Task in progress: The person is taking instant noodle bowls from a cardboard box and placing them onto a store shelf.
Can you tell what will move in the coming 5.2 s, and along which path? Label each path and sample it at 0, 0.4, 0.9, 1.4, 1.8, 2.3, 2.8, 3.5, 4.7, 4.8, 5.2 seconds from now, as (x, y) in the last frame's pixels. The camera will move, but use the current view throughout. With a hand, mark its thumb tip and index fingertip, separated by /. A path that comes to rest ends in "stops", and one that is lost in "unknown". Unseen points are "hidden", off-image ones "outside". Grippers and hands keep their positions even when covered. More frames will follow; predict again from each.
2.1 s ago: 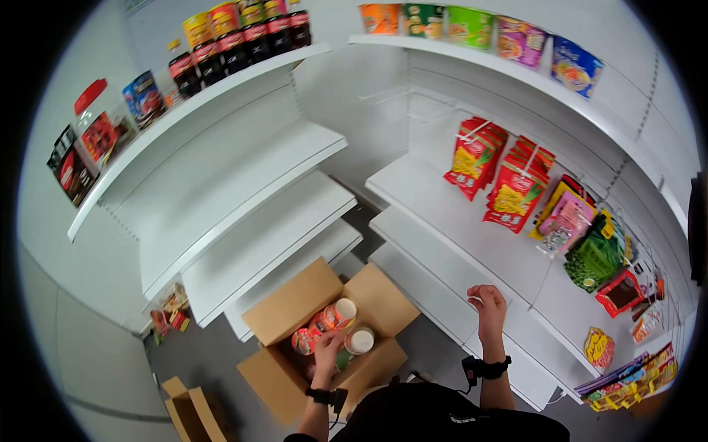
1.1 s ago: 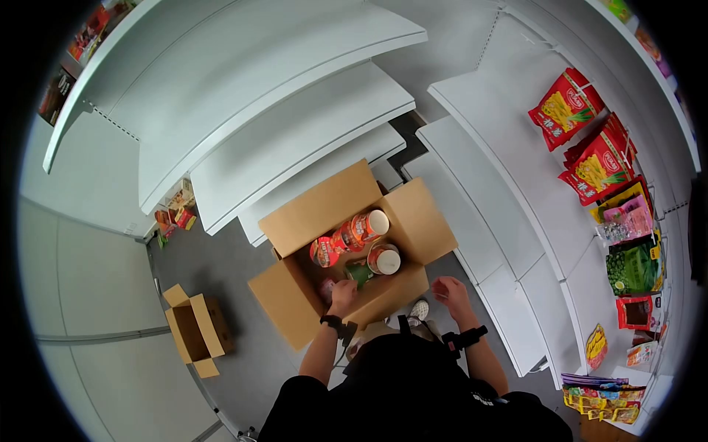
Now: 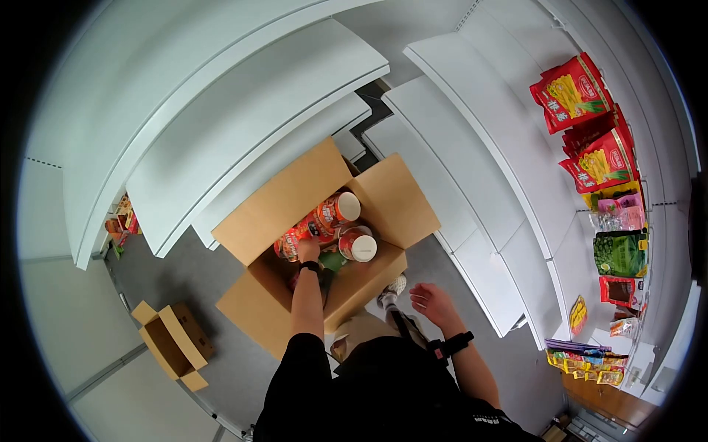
red instant noodle bowl: (311, 227) (313, 226) (318, 233) (333, 259) (399, 257) (471, 293) (498, 253) (506, 263) (645, 274) (653, 276) hidden
left hand: (318, 238)/(311, 243) (319, 233)/(312, 239) (317, 237)/(312, 240) (316, 269)/(318, 274) (371, 271)/(369, 276) (459, 287)/(451, 291) (480, 270)/(471, 248) (488, 269)/(484, 253) (500, 283)/(498, 253) (503, 283)/(500, 251) (520, 286)/(517, 250)
right hand: (425, 285)/(419, 287) (433, 292)/(426, 294) (431, 291)/(423, 293) (425, 278)/(418, 281) (461, 271)/(448, 267) (515, 289)/(487, 276) (535, 268)/(510, 255) (525, 312)/(552, 253) (637, 311)/(660, 279) (647, 310)/(668, 280) unknown

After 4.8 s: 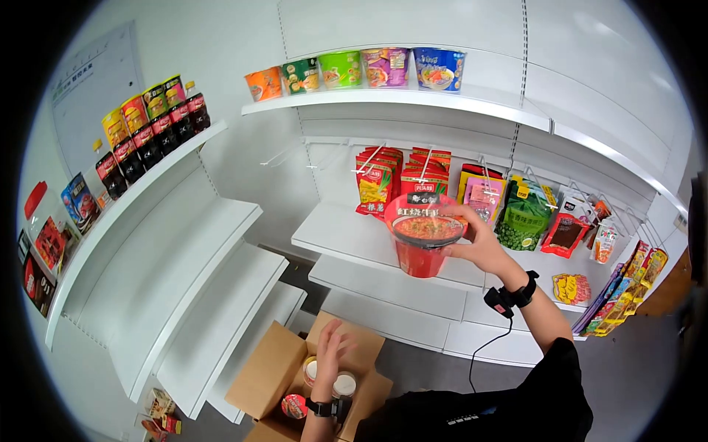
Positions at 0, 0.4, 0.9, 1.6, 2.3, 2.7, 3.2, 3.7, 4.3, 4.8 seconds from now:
red instant noodle bowl: (425, 233) (463, 180) (499, 106) (506, 83) (500, 82) (499, 82) (496, 81) (493, 80) stops
right hand: (443, 253)/(443, 213) (489, 194)/(487, 152) (534, 99)/(524, 76) (517, 63)/(527, 65) (512, 54)/(518, 65) (508, 54)/(520, 74) (499, 60)/(516, 72) (494, 58)/(509, 65) (496, 57)/(506, 61) (504, 62)/(513, 56)

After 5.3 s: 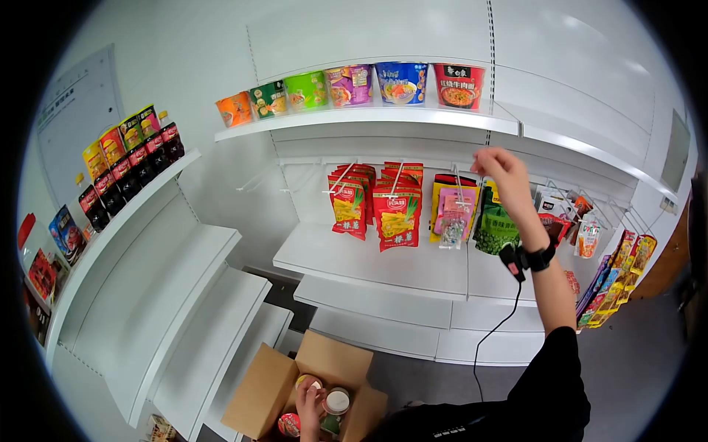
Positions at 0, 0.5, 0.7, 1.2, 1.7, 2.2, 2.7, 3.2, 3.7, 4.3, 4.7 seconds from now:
orange instant noodle bowl: (309, 388) (309, 388) (309, 388) (309, 388) (309, 388) (309, 388) (309, 388) (304, 387) (300, 391) (311, 382) (359, 381)
left hand: (311, 388)/(312, 380) (309, 397)/(311, 393) (308, 410)/(309, 406) (309, 431)/(313, 432) (312, 429)/(317, 431) (313, 407)/(315, 411) (311, 399)/(312, 399) (308, 394)/(309, 401) (302, 398)/(301, 402) (309, 400)/(305, 401) (353, 406)/(347, 403)
right hand: (483, 155)/(474, 158) (406, 296)/(401, 301) (390, 330)/(389, 334) (396, 362)/(394, 367) (398, 376)/(396, 380) (394, 391)/(391, 397) (402, 398)/(399, 404) (404, 392)/(400, 398) (410, 392)/(407, 397) (362, 373)/(361, 383) (369, 366)/(374, 361)

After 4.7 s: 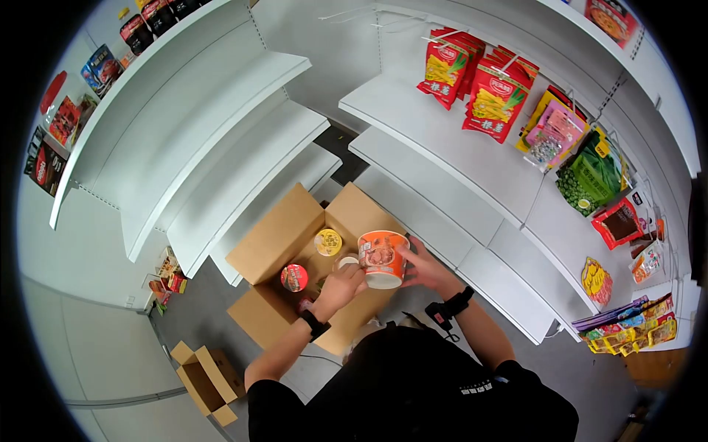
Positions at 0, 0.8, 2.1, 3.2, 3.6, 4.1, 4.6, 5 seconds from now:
orange instant noodle bowl: (383, 259) (441, 263) (434, 263) (570, 243) (645, 226) (681, 166) hidden hidden
left hand: (363, 283)/(358, 278) (425, 288)/(414, 272) (391, 284)/(388, 258) (410, 285)/(414, 268) (446, 287)/(450, 272) (440, 295)/(443, 279) (425, 296)/(428, 282) (414, 293)/(417, 279)
right hand: (401, 246)/(408, 242) (467, 256)/(458, 244) (463, 262)/(459, 245) (602, 268)/(609, 237) (672, 256)/(679, 222) unknown

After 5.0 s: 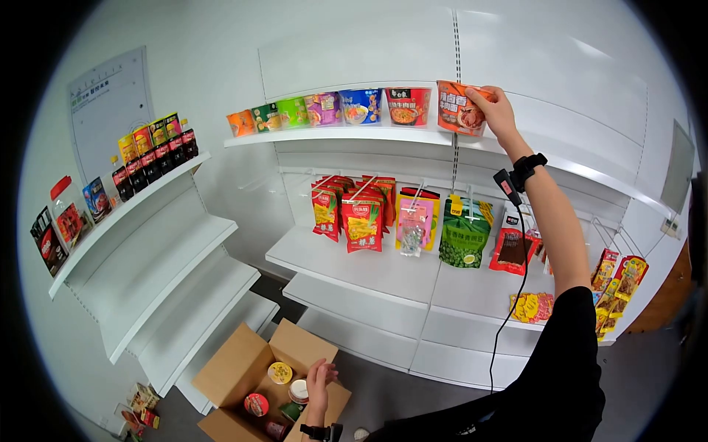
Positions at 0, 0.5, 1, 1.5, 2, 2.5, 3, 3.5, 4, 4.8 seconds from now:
left hand: (321, 367)/(325, 360) (314, 367)/(319, 361) (318, 358)/(323, 352) (317, 361)/(320, 356) (320, 366)/(322, 361) (313, 375)/(316, 372) (291, 381)/(294, 377) (261, 401)/(265, 399) (264, 398)/(267, 398) (288, 395)/(291, 399)
right hand: (468, 90)/(482, 91) (464, 100)/(490, 95) (455, 117)/(478, 90) (461, 113)/(480, 91) (458, 111)/(479, 91) (476, 132)/(491, 122) (420, 279)/(415, 281) (384, 330)/(381, 336) (372, 339)/(371, 345) (335, 336)/(335, 341)

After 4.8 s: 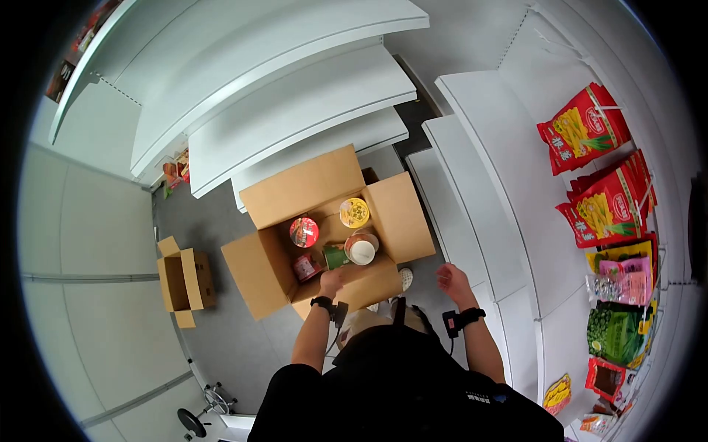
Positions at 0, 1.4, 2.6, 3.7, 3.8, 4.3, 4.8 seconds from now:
red instant noodle bowl: (361, 250) (360, 250) (354, 244) (416, 251) (424, 259) (459, 355) (448, 393)
left hand: (343, 269)/(343, 273) (349, 254)/(347, 256) (338, 250)/(333, 255) (375, 274)/(380, 278) (379, 278)/(384, 280) (432, 384)/(439, 350) (420, 423)/(432, 389)
right hand: (448, 263)/(442, 268) (441, 279)/(442, 286) (409, 268)/(406, 276) (454, 273)/(432, 253) (464, 285)/(441, 264) (489, 383)/(489, 358) (471, 423)/(483, 396)

